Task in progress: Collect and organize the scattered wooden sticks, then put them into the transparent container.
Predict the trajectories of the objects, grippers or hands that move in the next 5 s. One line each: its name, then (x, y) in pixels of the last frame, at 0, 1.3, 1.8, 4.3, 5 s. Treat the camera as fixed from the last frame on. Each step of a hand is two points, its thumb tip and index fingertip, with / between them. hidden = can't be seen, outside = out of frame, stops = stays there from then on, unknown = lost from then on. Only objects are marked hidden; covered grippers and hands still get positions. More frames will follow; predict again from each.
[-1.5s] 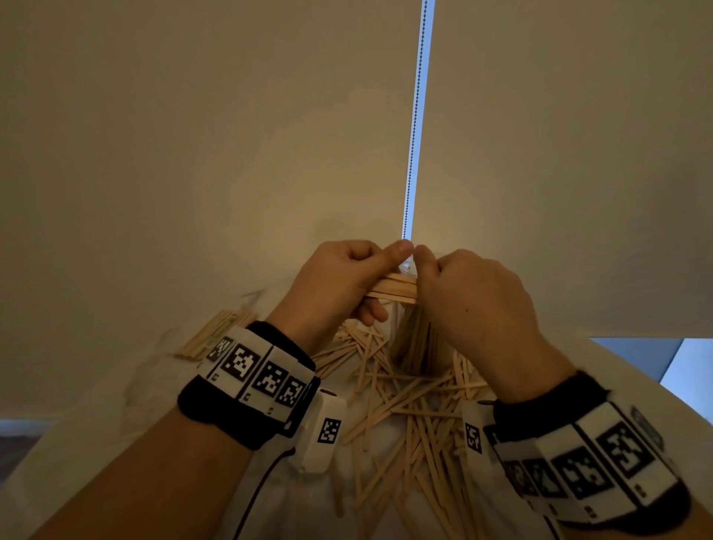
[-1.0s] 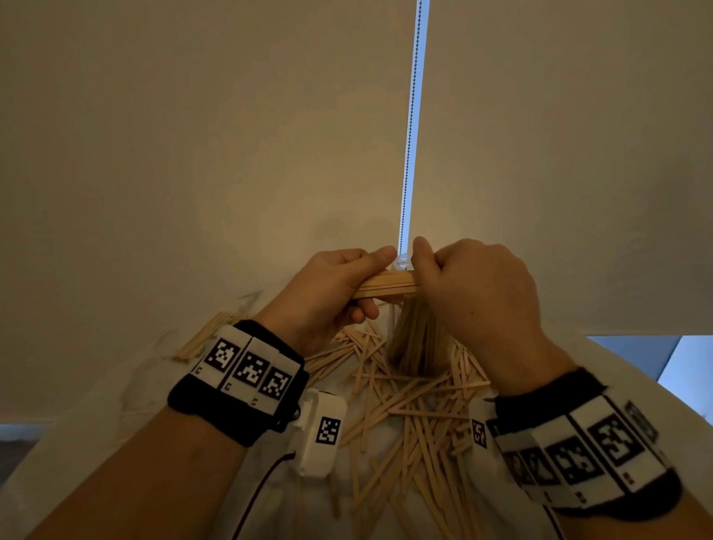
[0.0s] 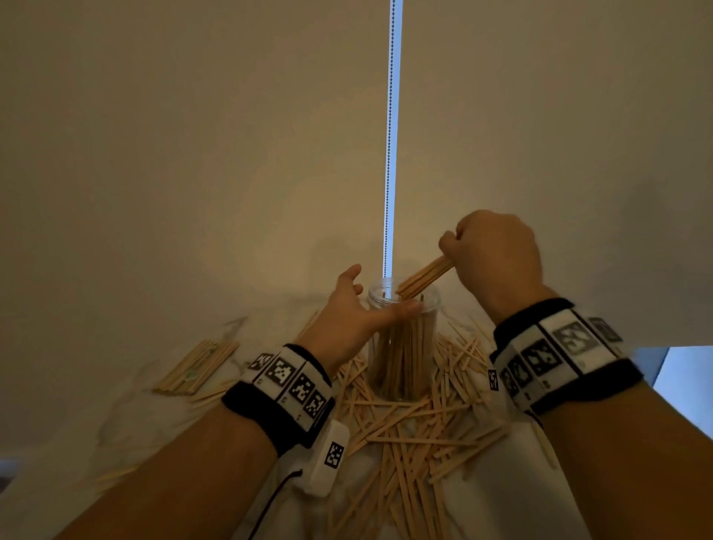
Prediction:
bundle of wooden sticks: (428, 275) (399, 316) hidden hidden hidden
bundle of wooden sticks: hidden hidden hidden (330, 449) (302, 353)
left hand: (420, 305)/(360, 263) (411, 320)/(384, 285) (411, 345)/(353, 311) (315, 450)/(312, 472) (309, 338)/(328, 364)
right hand: (453, 233)/(465, 258) (392, 283)/(390, 288) (403, 278)/(411, 287) (420, 408)/(410, 407) (352, 330)/(351, 333)

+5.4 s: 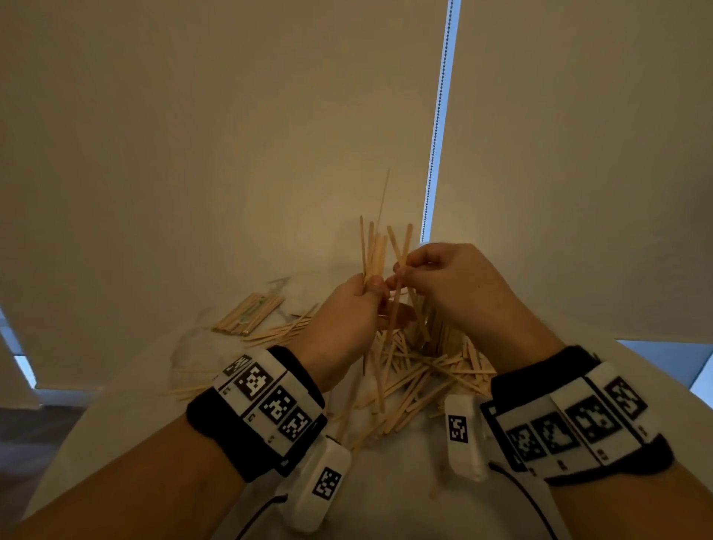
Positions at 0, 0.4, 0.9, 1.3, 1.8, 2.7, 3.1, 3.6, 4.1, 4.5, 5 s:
bundle of wooden sticks: (372, 284) (391, 288) (424, 304) (398, 309) (350, 262) (230, 352) (293, 371) (321, 376) (325, 362) (342, 377) (322, 404)
small bunch of wooden sticks: hidden hidden hidden hidden hidden hidden hidden (398, 424) (404, 383) (436, 309) (447, 268)
left hand: (375, 272)/(397, 292) (393, 268)/(421, 273) (431, 267)/(440, 314) (410, 282)/(418, 307) (361, 257)/(378, 266) (233, 390)/(225, 370) (287, 408)/(274, 397) (306, 401)/(284, 408) (332, 356)/(315, 368) (371, 419)/(324, 401) (352, 382)/(333, 408)
right hand: (400, 261)/(395, 269) (400, 263)/(392, 257) (433, 256)/(443, 196) (407, 251)/(412, 227) (368, 343)/(362, 335) (420, 421)/(422, 394) (418, 398)/(406, 405) (416, 419)/(401, 419) (404, 380)/(391, 384) (423, 319)/(408, 325) (427, 275)/(415, 281)

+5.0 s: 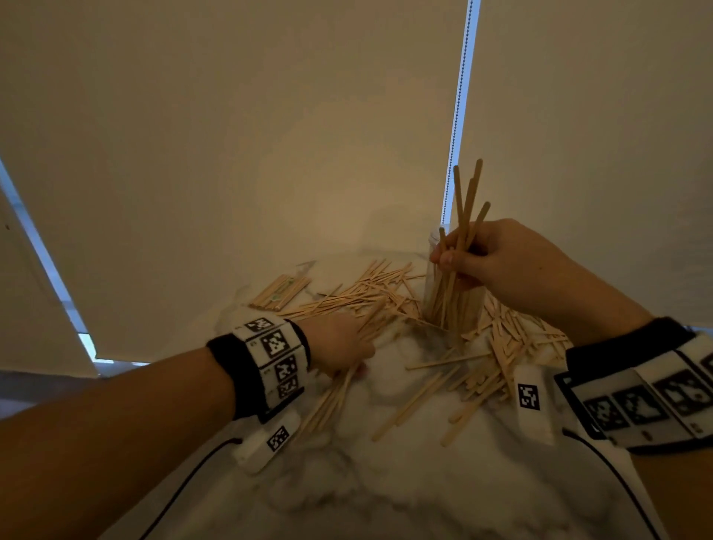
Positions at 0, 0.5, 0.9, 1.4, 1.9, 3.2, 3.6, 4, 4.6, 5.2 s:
bundle of wooden sticks: (348, 367) (372, 285) (387, 258) (393, 246) (365, 241) (409, 265) (403, 275) (351, 257) (354, 235) (379, 247)
small bunch of wooden sticks: (460, 245) (427, 235) (426, 221) (426, 213) (431, 199) hidden hidden hidden hidden hidden
left hand: (373, 349)/(357, 371) (388, 279)/(400, 290) (396, 256)/(409, 258) (398, 239)/(414, 256) (369, 236)/(384, 250) (425, 256)/(415, 274) (422, 255)/(422, 271) (351, 220)/(359, 232) (363, 225)/(382, 227) (368, 189)/(389, 218)
right hand: (442, 252)/(431, 257) (410, 242)/(405, 251) (412, 227)/(408, 230) (403, 230)/(402, 234) (415, 207)/(406, 228) (410, 205)/(429, 156) (406, 202)/(400, 218) (372, 227)/(395, 236) (358, 254)/(363, 259) (378, 273)/(400, 280)

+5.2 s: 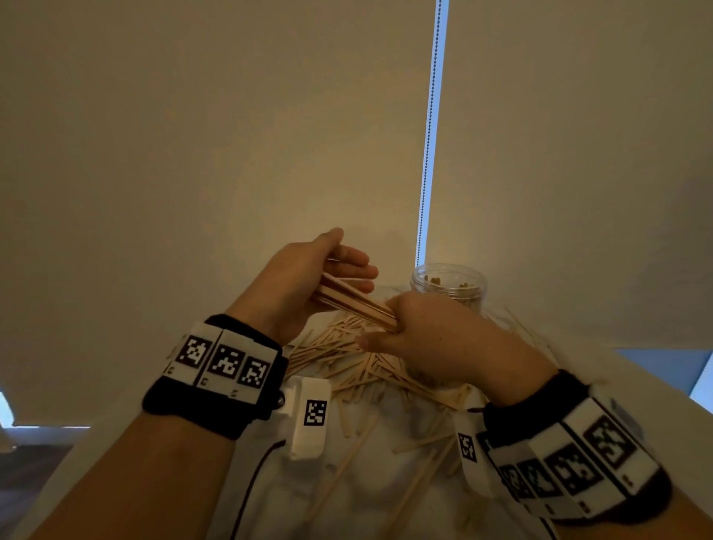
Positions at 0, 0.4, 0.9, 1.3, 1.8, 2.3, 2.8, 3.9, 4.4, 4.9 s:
bundle of wooden sticks: (356, 302) (378, 292) (374, 287) (419, 265) (463, 266) (453, 274) (443, 300) hidden hidden hidden
bundle of wooden sticks: hidden hidden hidden hidden hidden hidden hidden (498, 460) (480, 467) (505, 503)
left hand: (340, 232)/(367, 265) (371, 256)/(362, 291) (367, 249)/(362, 284) (371, 247)/(392, 265) (472, 311)/(408, 251) (467, 311)/(416, 265) (457, 316)/(413, 268) (407, 422)/(358, 400) (449, 487)/(406, 465) (352, 469)/(331, 459)
right hand: (357, 334)/(384, 342) (385, 308)/(399, 287) (381, 262)/(409, 292) (475, 223)/(486, 267) (486, 224)/(501, 248) (449, 230)/(474, 233) (442, 277)/(428, 283) (490, 332)/(521, 360) (454, 427)/(496, 417) (491, 462)/(501, 459)

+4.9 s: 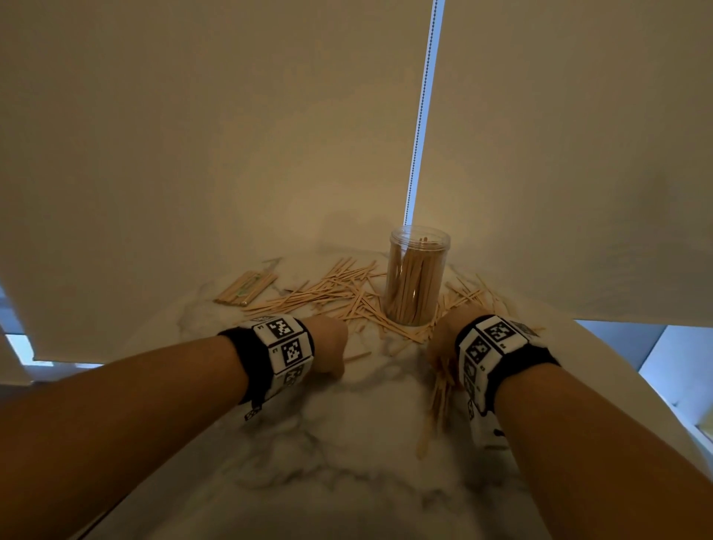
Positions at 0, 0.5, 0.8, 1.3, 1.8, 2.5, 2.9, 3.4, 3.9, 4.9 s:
bundle of wooden sticks: (442, 390) (454, 405) (431, 388) (364, 282) (332, 233) (362, 232) (368, 231) (385, 226) (400, 230) (350, 206)
left hand: (336, 369)/(320, 364) (343, 370)/(327, 370) (342, 328)/(343, 343) (382, 242)/(395, 275) (331, 216)/(347, 234) (368, 213)/(386, 235) (373, 216)/(387, 229) (393, 216)/(407, 227) (417, 220)/(419, 246) (364, 200)/(366, 203)
right hand: (439, 369)/(446, 368) (435, 369)/(443, 372) (426, 376)/(432, 376) (372, 284)/(369, 292) (360, 245)/(356, 243) (376, 229)/(377, 232) (378, 230)/(382, 232) (404, 189)/(405, 190) (409, 175)/(402, 175) (357, 235)/(359, 250)

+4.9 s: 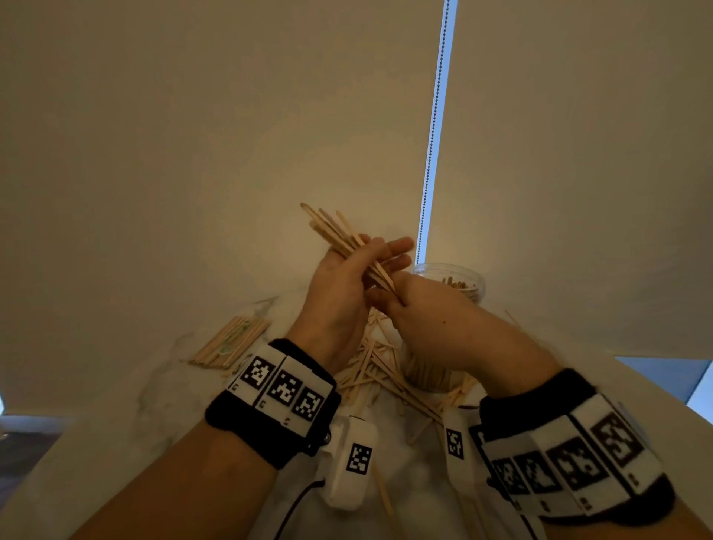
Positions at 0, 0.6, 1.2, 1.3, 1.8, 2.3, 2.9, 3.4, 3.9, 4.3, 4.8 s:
bundle of wooden sticks: (356, 252) (383, 284) (392, 300) (395, 307) (401, 306) (392, 281) (468, 264) (441, 291) hidden hidden hidden
single wooden stick: (385, 499) (385, 499) (385, 499) (385, 499) (385, 499) (385, 499) (385, 499) (385, 499) (385, 499) outside (388, 511)
left hand: (375, 240)/(376, 243) (356, 242)/(382, 233) (400, 240)/(399, 299) (404, 257)/(396, 307) (410, 261)/(384, 313) (379, 243)/(380, 294) (451, 308)/(396, 264) (453, 313)/(419, 263) (446, 342)/(388, 284) (404, 518)/(360, 507) (370, 515)/(342, 487)
right hand: (367, 287)/(370, 305) (385, 299)/(416, 312) (412, 318)/(424, 321) (403, 328)/(422, 323) (398, 322)/(419, 317) (410, 235)/(425, 287) (495, 229)/(510, 253) (447, 267)/(441, 270) (428, 246)/(447, 262) (444, 478)/(481, 481) outside

